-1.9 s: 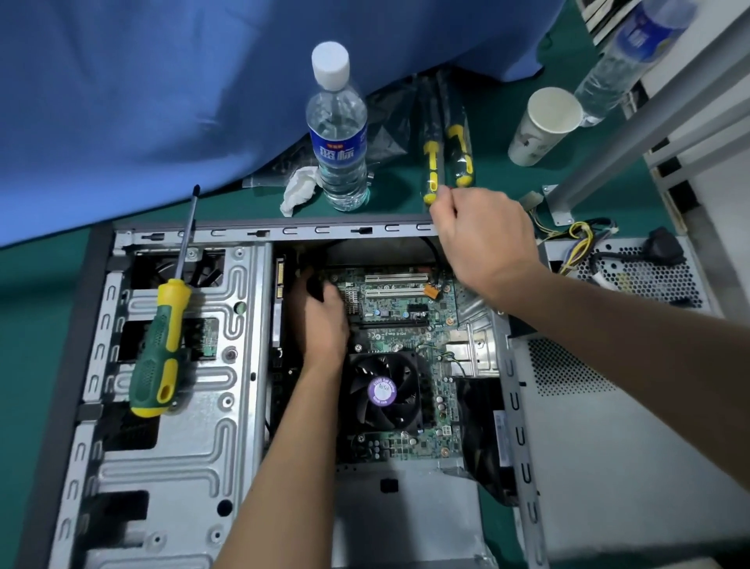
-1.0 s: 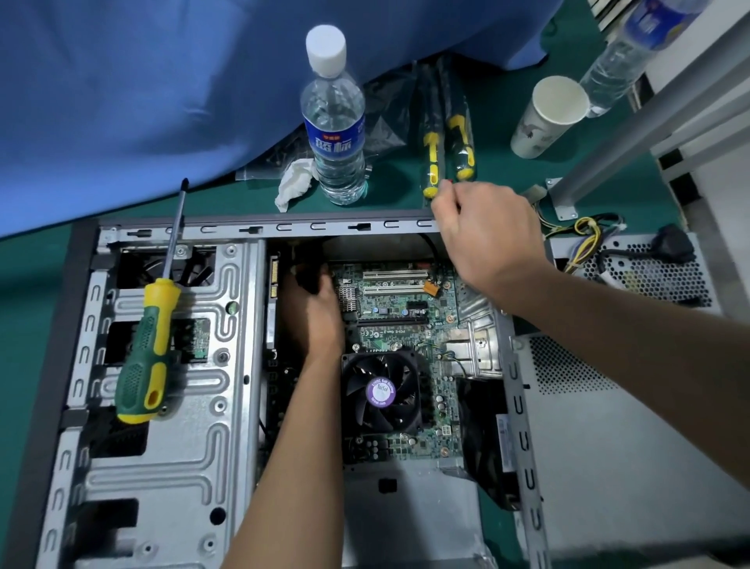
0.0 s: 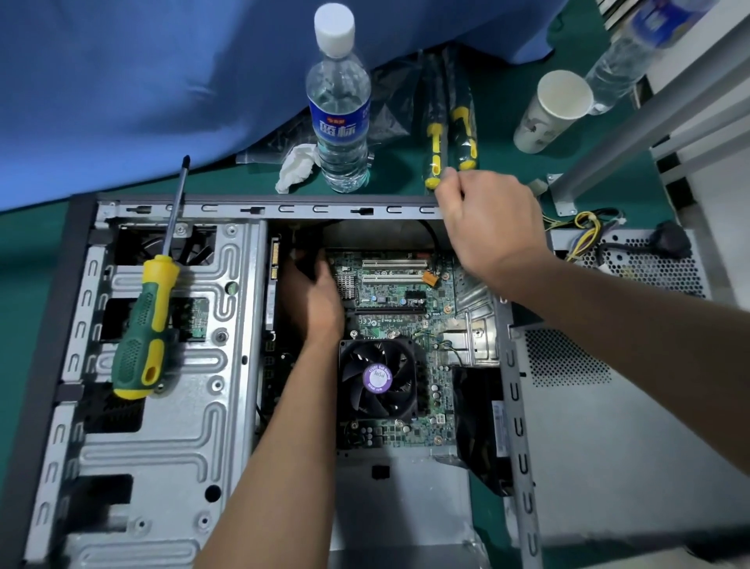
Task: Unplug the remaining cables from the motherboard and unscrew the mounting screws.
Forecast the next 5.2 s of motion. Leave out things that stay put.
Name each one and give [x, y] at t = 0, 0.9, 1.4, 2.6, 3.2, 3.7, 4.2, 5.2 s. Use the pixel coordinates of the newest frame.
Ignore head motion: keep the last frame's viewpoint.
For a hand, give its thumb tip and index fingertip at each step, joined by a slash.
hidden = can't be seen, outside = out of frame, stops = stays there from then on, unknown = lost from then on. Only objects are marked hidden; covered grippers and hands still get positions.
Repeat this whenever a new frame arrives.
left hand: [312, 250]/[293, 254] [314, 256]/[293, 259] [311, 280]/[269, 258] [313, 253]/[290, 254] [314, 255]/[295, 254] [314, 259]/[302, 254] [314, 257]/[294, 259] [316, 250]/[290, 254]

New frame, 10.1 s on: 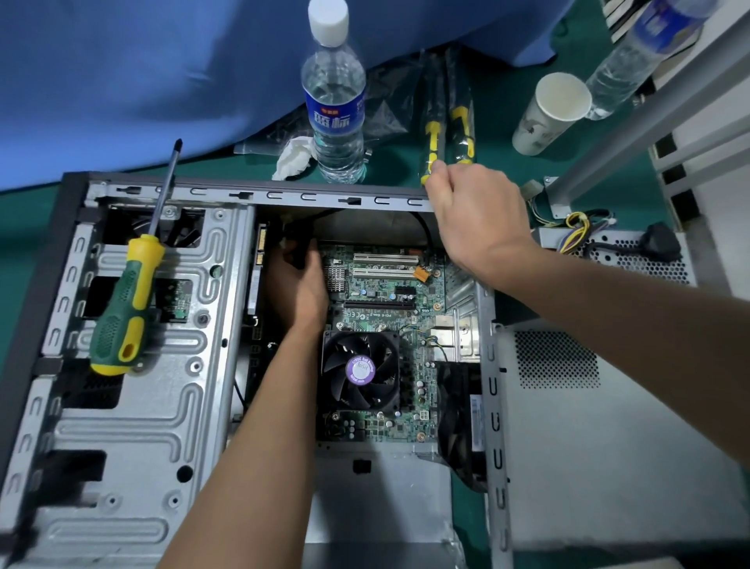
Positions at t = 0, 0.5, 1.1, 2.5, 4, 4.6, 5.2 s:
black SATA cable with white tag: hidden hidden hidden [282, 470] outside [286, 534] [281, 523]
left hand: [304, 241]/[288, 245] [305, 237]/[286, 243] [288, 239]/[280, 245] [255, 296]/[255, 246] [253, 290]/[258, 247] [252, 292]/[261, 254] [256, 292]/[262, 258]
right hand: [442, 158]/[452, 213] [442, 157]/[453, 212] [441, 158]/[451, 213] [441, 157]/[452, 211] [313, 553]/[329, 548] [286, 452]/[268, 429] [263, 444]/[262, 436]

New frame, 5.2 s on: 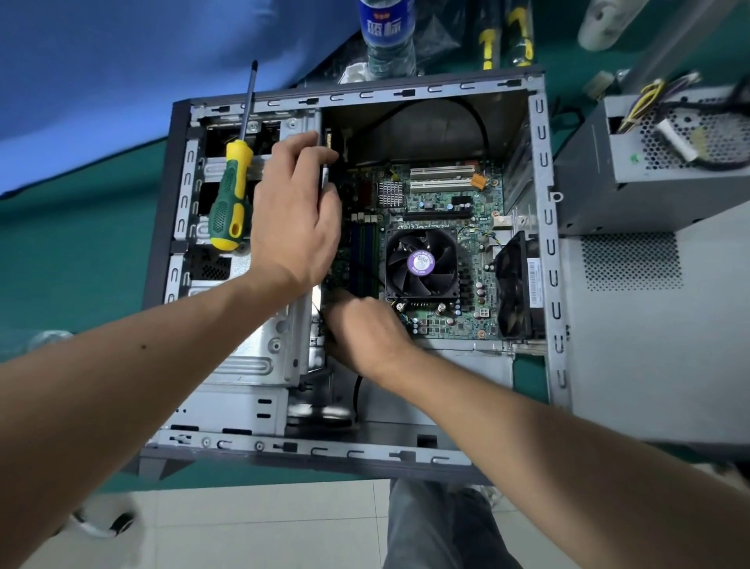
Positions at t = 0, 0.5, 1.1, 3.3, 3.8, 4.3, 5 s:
black SATA cable with white tag: [357, 387] [352, 396] hidden hidden hidden [435, 349] [464, 341]
right hand: [338, 333]/[337, 327] [321, 345]/[320, 353] [326, 387]/[341, 387] [468, 265]/[439, 240] [468, 261]/[446, 249] [465, 256]/[447, 248] [483, 247]/[463, 239]

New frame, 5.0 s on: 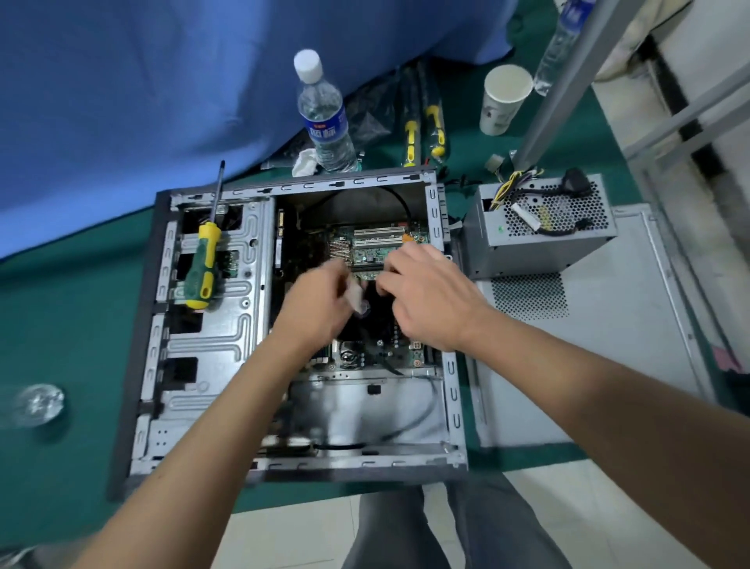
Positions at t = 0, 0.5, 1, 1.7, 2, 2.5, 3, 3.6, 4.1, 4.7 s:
green and yellow screwdriver: [205, 251] [205, 251] [205, 251] [205, 251] [210, 222] [264, 244] [398, 247] [440, 250] [431, 240] [398, 175]
black SATA cable with white tag: [393, 368] [419, 376] [423, 398] [409, 399] stops
black cable with orange connector: [395, 194] [395, 194] [395, 194] [395, 194] [395, 194] [395, 194] [395, 194] [404, 206] [361, 233] [374, 246]
left hand: [365, 288]/[347, 293] [347, 419]/[349, 413] [378, 393]/[406, 359] [357, 316]/[365, 315] [225, 254]/[205, 225] [272, 239]/[264, 236] [319, 282]/[326, 287] [406, 242]/[419, 218] [351, 271]/[339, 276] [272, 252]/[262, 214]
right hand: [399, 296]/[387, 289] [396, 295]/[392, 297] [396, 293]/[391, 301] [396, 294]/[394, 305] [398, 298]/[396, 308] [289, 279]/[312, 240] [419, 282]/[414, 260] [443, 258]/[452, 241] [437, 246]/[443, 235] [404, 179]/[400, 157]

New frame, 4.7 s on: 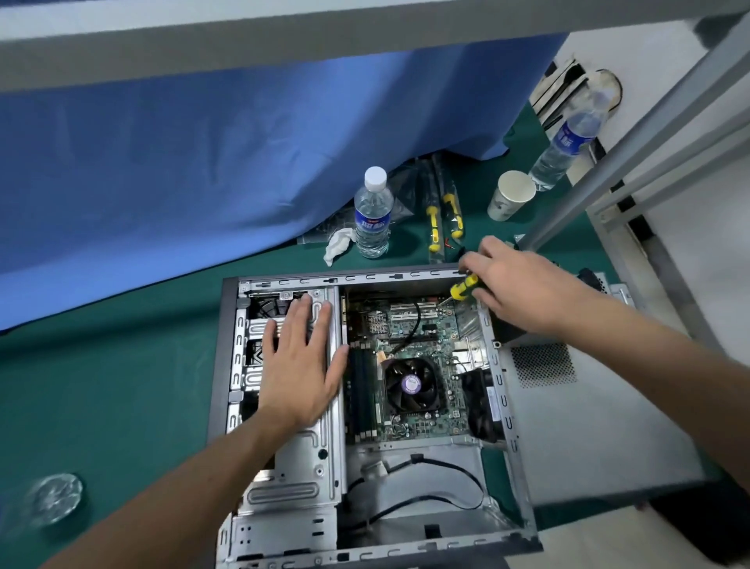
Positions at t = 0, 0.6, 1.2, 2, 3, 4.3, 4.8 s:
green and yellow screwdriver: [469, 284] [463, 285] [461, 287] [461, 290] [463, 292] [459, 298] hidden
right hand: [473, 287]/[465, 266] [466, 286]/[459, 276] [463, 284]/[456, 275] [462, 285]/[453, 272] [464, 288]/[457, 277] [449, 278]/[448, 271] [449, 281]/[440, 269]

